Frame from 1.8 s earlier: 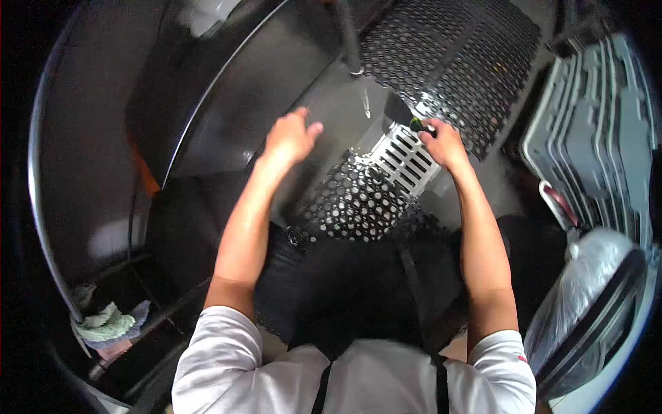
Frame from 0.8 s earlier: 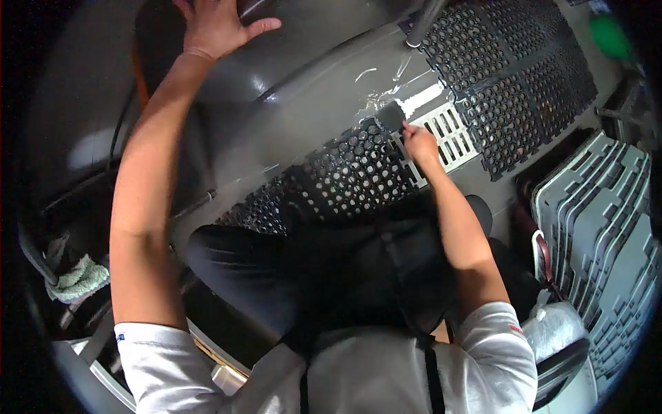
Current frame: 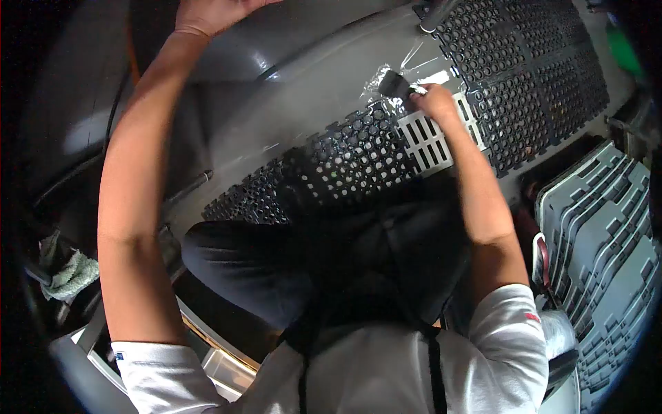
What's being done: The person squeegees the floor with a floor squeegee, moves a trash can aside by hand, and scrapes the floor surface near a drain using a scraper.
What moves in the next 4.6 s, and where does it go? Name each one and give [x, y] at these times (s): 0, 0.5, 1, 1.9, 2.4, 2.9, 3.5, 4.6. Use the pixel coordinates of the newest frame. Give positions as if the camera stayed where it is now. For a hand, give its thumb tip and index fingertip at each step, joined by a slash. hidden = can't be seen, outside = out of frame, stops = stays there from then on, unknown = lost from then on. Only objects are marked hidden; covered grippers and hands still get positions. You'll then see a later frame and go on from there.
scraper with black and green handle: [405, 91] [418, 78] [404, 80] [421, 70] [417, 74] [402, 61] [395, 66] [396, 55]
right hand: [413, 96]/[418, 90] [429, 76]/[431, 69] [420, 74]/[420, 67] [427, 73]/[429, 64] [426, 74]/[425, 65] [413, 55]/[415, 43] [406, 56]/[401, 45] [405, 49]/[398, 38]

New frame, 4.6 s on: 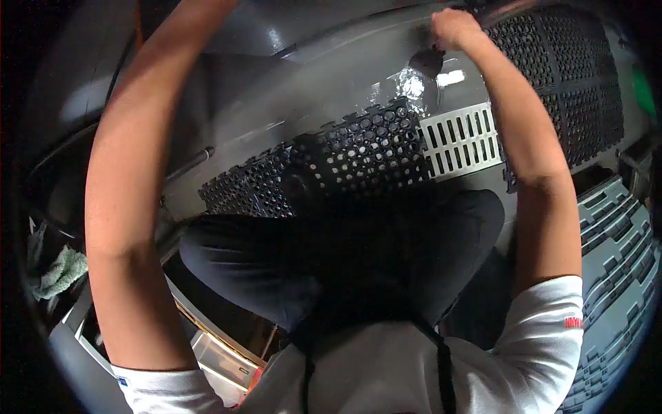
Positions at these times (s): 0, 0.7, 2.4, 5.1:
scraper with black and green handle: [433, 55] [438, 78] hidden [436, 70]
right hand: [445, 51]/[438, 38] [448, 73]/[440, 57] unknown

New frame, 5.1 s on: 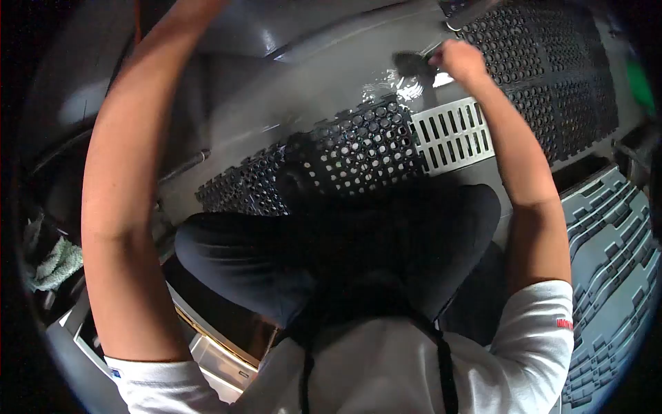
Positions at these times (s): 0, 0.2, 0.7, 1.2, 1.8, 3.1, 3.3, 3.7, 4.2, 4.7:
scraper with black and green handle: [424, 63] [429, 58] [449, 73] [435, 105] [444, 102] [424, 80] [438, 73] [455, 76] [444, 67] [395, 114]
right hand: [431, 67]/[439, 60] [433, 64]/[444, 60] [456, 82]/[460, 79] [449, 117]/[456, 109] [443, 124]/[449, 119] [436, 96]/[441, 90] [445, 91]/[449, 85] [466, 94]/[470, 88] [464, 77]/[466, 69] [411, 138]/[412, 129]

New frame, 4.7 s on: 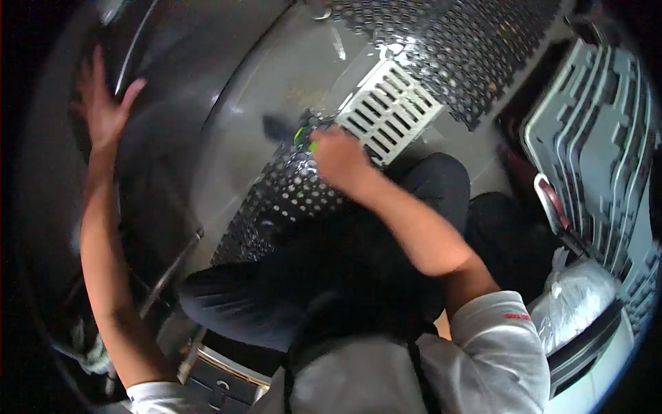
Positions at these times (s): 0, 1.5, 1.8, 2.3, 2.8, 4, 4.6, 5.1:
scraper with black and green handle: [294, 135] [296, 160] [297, 158] [298, 159] [297, 160] [298, 151] [324, 118] [331, 107]
right hand: [320, 146]/[320, 137] [312, 178]/[306, 162] [314, 178]/[309, 161] [312, 182]/[310, 162] [309, 182]/[310, 162] [318, 171]/[310, 153] [319, 148]/[312, 130] [327, 127]/[327, 106]

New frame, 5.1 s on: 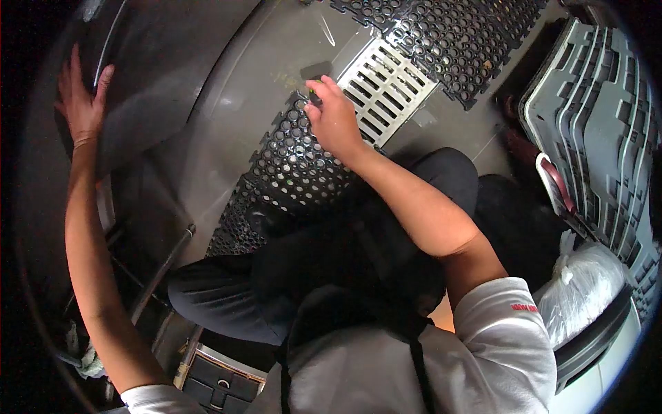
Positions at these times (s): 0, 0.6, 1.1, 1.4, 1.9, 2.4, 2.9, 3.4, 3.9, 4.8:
scraper with black and green handle: [314, 85] [306, 98] [306, 101] [307, 104] [339, 42] [315, 34] [301, 29] [293, 38] [286, 48] [307, 59]
left hand: [110, 66]/[78, 45] [110, 66]/[77, 45] [108, 64]/[78, 45] [109, 64]/[80, 42] [107, 63]/[75, 47] [107, 69]/[68, 54] [109, 69]/[67, 56] unknown
right hand: [311, 106]/[310, 84] [295, 118]/[298, 94] [290, 127]/[297, 101] [289, 130]/[296, 104] [332, 36]/[351, 25] [306, 27]/[322, 16] [291, 26]/[308, 16] unknown

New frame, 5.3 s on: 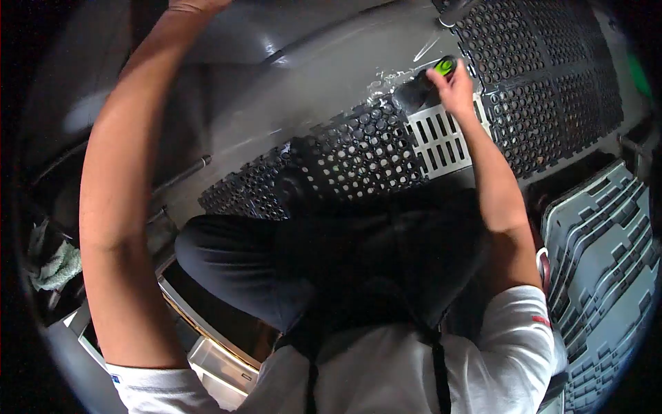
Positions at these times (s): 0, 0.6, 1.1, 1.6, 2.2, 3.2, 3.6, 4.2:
scraper with black and green handle: [428, 81] [433, 73] [437, 82] [430, 94] [415, 65] [414, 57] [413, 55] [403, 56]
right hand: [437, 67]/[452, 65] [437, 62]/[453, 64] [436, 74]/[450, 76] [437, 87]/[453, 89] [424, 54]/[439, 57] [411, 46]/[425, 48] stops

